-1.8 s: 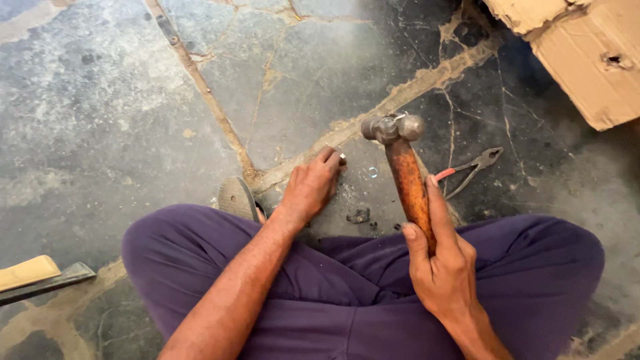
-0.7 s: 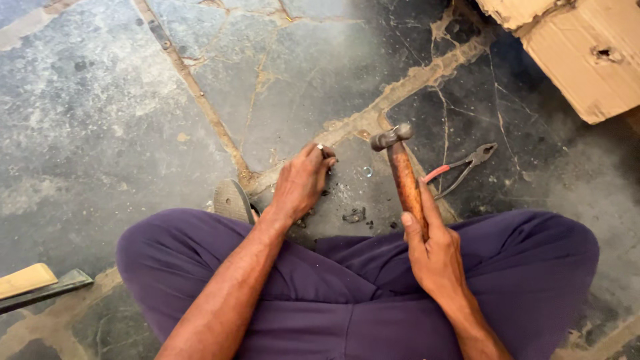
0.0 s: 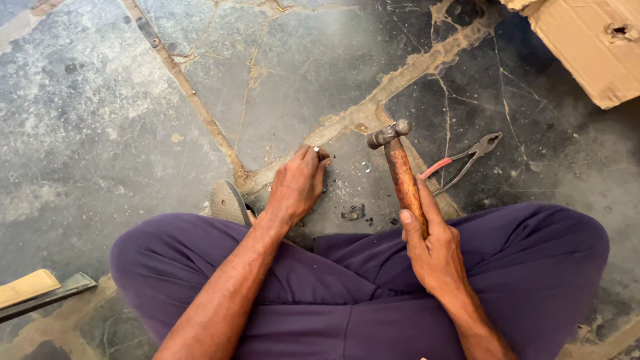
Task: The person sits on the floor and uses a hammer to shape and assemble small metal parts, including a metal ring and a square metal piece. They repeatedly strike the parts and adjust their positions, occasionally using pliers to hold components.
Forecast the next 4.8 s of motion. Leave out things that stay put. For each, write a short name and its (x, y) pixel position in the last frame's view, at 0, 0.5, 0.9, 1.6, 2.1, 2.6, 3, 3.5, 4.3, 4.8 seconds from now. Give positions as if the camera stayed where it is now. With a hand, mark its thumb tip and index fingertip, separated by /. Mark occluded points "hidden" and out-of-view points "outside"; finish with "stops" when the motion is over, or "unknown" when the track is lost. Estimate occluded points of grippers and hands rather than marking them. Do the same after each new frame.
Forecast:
ball-peen hammer with wooden handle: (403, 180) (404, 181) (402, 180) (400, 181) (387, 185) (363, 187) (433, 210) (386, 183) (410, 199) (413, 170)
right hand: (404, 210)/(421, 177) (405, 212)/(423, 178) (402, 211)/(422, 177) (402, 213)/(417, 180) (392, 225)/(414, 176) (375, 223)/(381, 176) (417, 227)/(461, 178) (391, 221)/(408, 174) (397, 218)/(432, 169) (410, 202)/(426, 166)

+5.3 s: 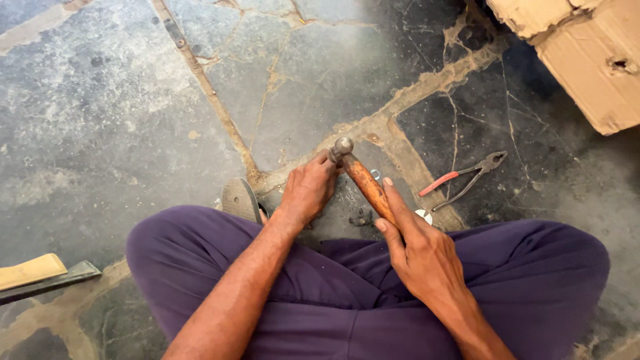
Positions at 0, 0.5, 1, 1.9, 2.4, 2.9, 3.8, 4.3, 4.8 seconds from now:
ball-peen hammer with wooden handle: (372, 192) (496, 219) (386, 191) (441, 206) (426, 182) (406, 146) (394, 155) stops
thin metal rod punch: (336, 158) (341, 162) (337, 157) (338, 161) (330, 152) (317, 148) (374, 191) stops
left hand: (338, 170)/(339, 162) (340, 172)/(339, 168) (338, 167)/(337, 161) (338, 169)/(337, 167) (335, 160)/(330, 158) (328, 149)/(321, 153) (332, 181)/(328, 149) (343, 181)/(343, 144) (338, 178)/(336, 157)
right hand: (381, 225)/(390, 181) (436, 234)/(476, 189) (392, 224)/(411, 178) (415, 217)/(452, 172) (420, 209)/(437, 177) (409, 171)/(422, 135) (397, 178)/(410, 154) (397, 178)/(412, 157) (399, 175)/(412, 149)

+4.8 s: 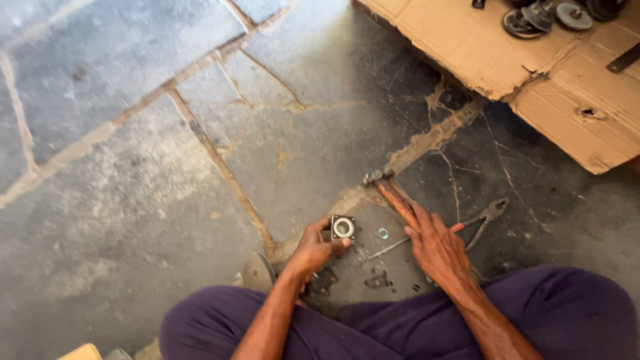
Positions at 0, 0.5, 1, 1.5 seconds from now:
ball-peen hammer with wooden handle: (402, 208) (380, 250) (375, 251) (378, 233)
square metal piece with ring: (343, 228) (339, 225) (338, 225) (330, 221)
left hand: (351, 240)/(347, 219) (343, 234)/(338, 220) (342, 232)/(330, 215) (330, 223)/(325, 209)
right hand: (409, 230)/(417, 203) (378, 273)/(391, 239) (373, 273)/(383, 239) (387, 265)/(391, 227)

